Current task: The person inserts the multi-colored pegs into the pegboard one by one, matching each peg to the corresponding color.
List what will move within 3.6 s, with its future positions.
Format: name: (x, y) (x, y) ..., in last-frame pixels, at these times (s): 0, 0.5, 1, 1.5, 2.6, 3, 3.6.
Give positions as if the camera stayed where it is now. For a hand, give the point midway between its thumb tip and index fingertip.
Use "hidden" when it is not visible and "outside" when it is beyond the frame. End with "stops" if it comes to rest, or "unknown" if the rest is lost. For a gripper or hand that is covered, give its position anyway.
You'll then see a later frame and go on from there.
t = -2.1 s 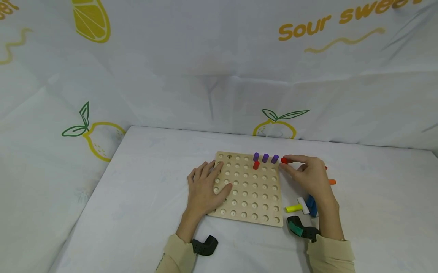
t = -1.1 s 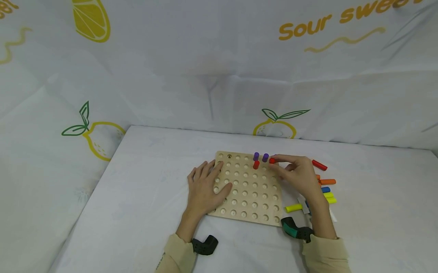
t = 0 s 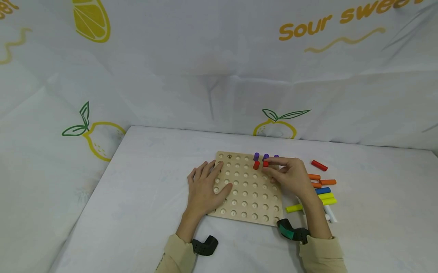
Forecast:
right hand: (269, 168) (270, 169) (270, 169) (281, 164) (318, 160) (322, 165) (321, 167)

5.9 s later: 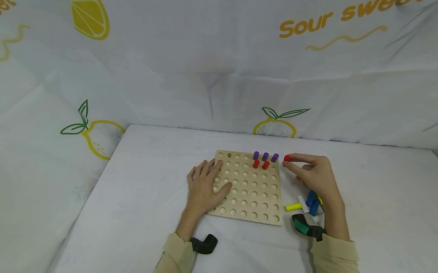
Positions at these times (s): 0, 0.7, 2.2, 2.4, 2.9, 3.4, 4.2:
red peg: (287, 159) (276, 163) stops
right hand: (291, 161) (281, 166) (281, 169) (285, 168) (304, 171) (310, 176) (303, 177)

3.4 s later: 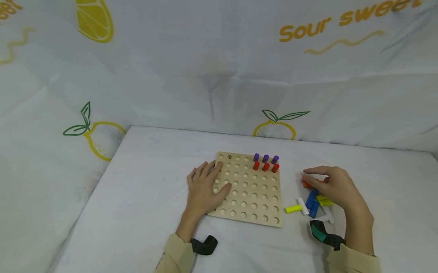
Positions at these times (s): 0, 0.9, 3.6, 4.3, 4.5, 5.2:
orange peg: (305, 177) (300, 177) (283, 167) (264, 170) (260, 171) (257, 173)
right hand: (309, 177) (303, 178) (287, 170) (268, 174) (264, 174) (260, 176)

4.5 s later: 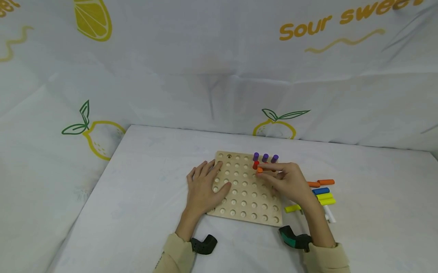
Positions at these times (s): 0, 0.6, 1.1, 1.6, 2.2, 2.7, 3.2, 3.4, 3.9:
right hand: (264, 174) (260, 176) (260, 177) (260, 176) (267, 173) (284, 176) (299, 179) (303, 180) (310, 183)

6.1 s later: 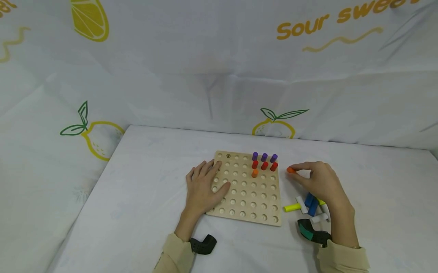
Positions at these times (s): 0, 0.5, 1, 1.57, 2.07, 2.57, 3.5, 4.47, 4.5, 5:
orange peg: (291, 171) (286, 169) (276, 169) (270, 170) (266, 171) stops
right hand: (296, 174) (290, 174) (281, 174) (275, 174) (270, 175) (268, 178) (273, 177) (303, 178) (304, 178) (323, 180)

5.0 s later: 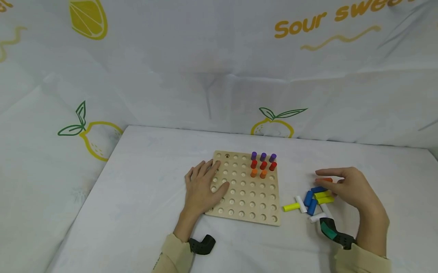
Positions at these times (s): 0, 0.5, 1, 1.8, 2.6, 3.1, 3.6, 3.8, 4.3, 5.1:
orange peg: (325, 180) (324, 180) (314, 175) (313, 174) (301, 169) (290, 167) (284, 165) (282, 166) (276, 170) (274, 172)
right hand: (322, 179) (327, 180) (314, 176) (315, 178) (307, 172) (295, 170) (287, 168) (285, 169) (281, 174) (277, 177)

